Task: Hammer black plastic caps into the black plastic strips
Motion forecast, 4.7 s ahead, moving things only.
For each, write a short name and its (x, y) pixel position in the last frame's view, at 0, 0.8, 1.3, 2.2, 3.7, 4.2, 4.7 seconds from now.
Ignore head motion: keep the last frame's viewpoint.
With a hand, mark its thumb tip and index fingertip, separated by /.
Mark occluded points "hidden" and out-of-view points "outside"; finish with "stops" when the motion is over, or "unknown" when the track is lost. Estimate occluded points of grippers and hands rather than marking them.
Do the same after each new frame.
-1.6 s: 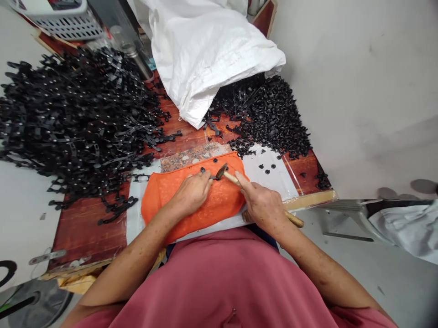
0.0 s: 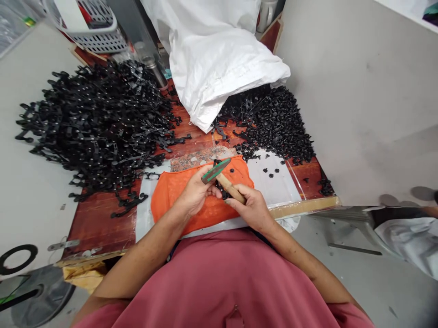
wooden-handled hammer: (236, 194) (252, 195) (256, 198) (265, 195) stops
black plastic strip assembly: (220, 189) (231, 191) (236, 195) (214, 171) stops
left hand: (221, 174)/(222, 172) (226, 194)/(234, 187) (231, 200)/(242, 188) (216, 154)/(216, 159) stops
right hand: (227, 201)/(228, 200) (242, 189)/(239, 191) (243, 190)/(239, 182) (255, 193)/(252, 192) (257, 191)/(255, 196) stops

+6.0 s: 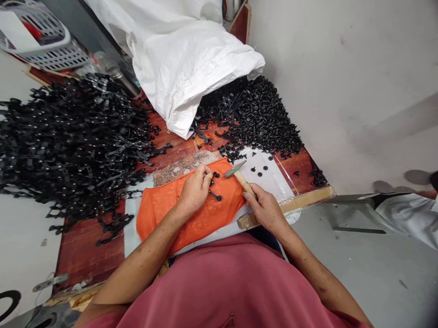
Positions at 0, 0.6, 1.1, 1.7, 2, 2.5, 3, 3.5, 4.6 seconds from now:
wooden-handled hammer: (255, 199) (255, 198) (254, 200) (253, 199) (241, 181) (225, 183) (251, 189) (255, 195) (255, 198)
black plastic strip assembly: (212, 188) (213, 187) (212, 188) (208, 187) (200, 195) (180, 210) (207, 198) stops
left hand: (210, 175)/(210, 178) (212, 176)/(213, 177) (213, 176)/(213, 178) (211, 175)/(208, 177) (202, 181)/(198, 182) (179, 199)/(178, 198) (205, 185)/(205, 189) (207, 187)/(208, 189) (207, 189)/(207, 186)
right hand: (246, 194)/(244, 196) (246, 194)/(242, 194) (246, 194)/(243, 195) (247, 195)/(244, 196) (229, 179)/(229, 179) (211, 183)/(214, 184) (242, 187)/(242, 188) (246, 192)/(245, 190) (244, 194)/(234, 179)

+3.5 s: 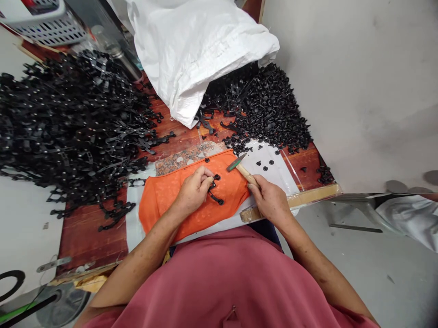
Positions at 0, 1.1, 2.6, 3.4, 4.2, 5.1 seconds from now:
wooden-handled hammer: (259, 189) (258, 191) (265, 201) (268, 199) (271, 206) (271, 206)
black plastic strip assembly: (206, 125) (206, 125) (206, 125) (189, 142) (187, 199) (183, 200)
handful of black plastic caps: hidden hidden hidden hidden (235, 140) (213, 165)
left hand: (211, 178)/(212, 180) (211, 180)/(211, 177) (182, 128)/(186, 129) (192, 129)/(193, 121) (184, 187)/(190, 184) (206, 134)/(207, 132)
right hand: (251, 185)/(249, 184) (249, 187)/(240, 172) (254, 195)/(248, 181) (258, 191)/(257, 187) (233, 148)/(227, 139) (213, 167)/(210, 166)

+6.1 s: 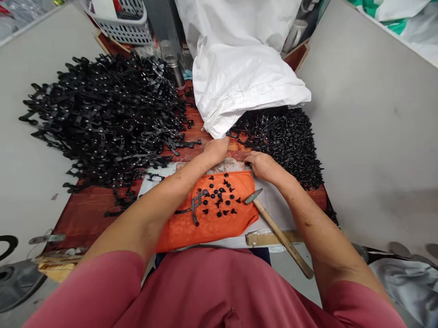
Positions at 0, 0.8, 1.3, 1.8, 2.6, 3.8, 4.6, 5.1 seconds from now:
black plastic strip assembly: (194, 207) (197, 201) (193, 199) (174, 202) (161, 211) stops
handful of black plastic caps: (220, 196) (220, 196) (212, 201) (216, 190) (222, 196) (224, 196) (228, 196) (230, 197)
left hand: (225, 147)/(227, 143) (198, 203)/(198, 196) (191, 204)/(190, 200) (166, 201)/(171, 196) (202, 208)/(204, 213) (213, 198)/(210, 202) (219, 193)/(218, 198) (224, 202)/(225, 206)
right hand: (252, 164)/(242, 165) (231, 184)/(224, 185) (207, 191)/(211, 195) (207, 212)/(210, 212) (229, 188)/(226, 188) (238, 185)/(233, 184) (243, 187)/(241, 188) (243, 207)/(241, 211)

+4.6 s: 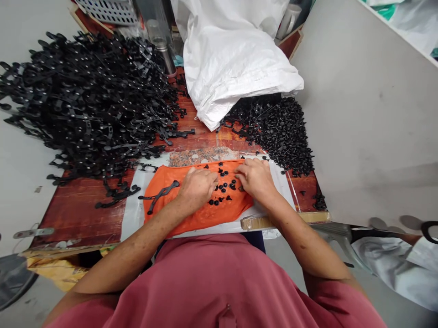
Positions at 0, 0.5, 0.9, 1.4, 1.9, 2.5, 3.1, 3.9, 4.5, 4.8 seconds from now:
handful of black plastic caps: (224, 185) (226, 185) (224, 182) (215, 187) (216, 185) (215, 184) (218, 178) (216, 189) stops
left hand: (215, 181)/(214, 186) (220, 189)/(220, 193) (223, 193)/(218, 198) (209, 203)/(206, 204) (204, 196)/(202, 194) (212, 184)/(209, 191) (222, 195)/(217, 200) (219, 168)/(217, 172) (200, 166)/(205, 165) (208, 165)/(207, 167)
right hand: (238, 175)/(236, 176) (238, 194)/(236, 198) (230, 195)/(233, 201) (222, 195)/(219, 196) (216, 204)/(218, 206) (216, 179)/(220, 184) (226, 189)/(227, 194) (226, 172)/(226, 174) (226, 162)/(223, 162) (227, 165)/(228, 169)

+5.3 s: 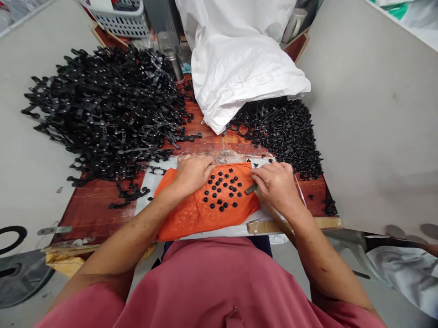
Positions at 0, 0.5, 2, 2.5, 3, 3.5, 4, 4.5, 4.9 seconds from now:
wooden-handled hammer: (282, 225) (282, 225) (282, 225) (282, 225) (282, 225) (282, 225) (282, 225) (283, 216) (279, 224)
black plastic strip assembly: hidden (176, 196) (188, 319) (194, 297) (177, 322) outside (173, 302) (199, 245) (200, 234)
left hand: (213, 165)/(211, 169) (172, 193)/(170, 189) (212, 233)/(212, 217) (207, 240)/(207, 215) (208, 235)/(207, 207) (203, 244)/(216, 225) (187, 219)/(184, 222) (200, 199)/(194, 202) (200, 197)/(196, 201)
right hand: (256, 175)/(252, 176) (242, 180)/(239, 182) (213, 231)/(203, 225) (222, 218)/(220, 214) (218, 223)/(214, 222) (216, 237)/(206, 244) (243, 232)/(231, 224) (277, 219)/(279, 213) (273, 226)/(271, 211)

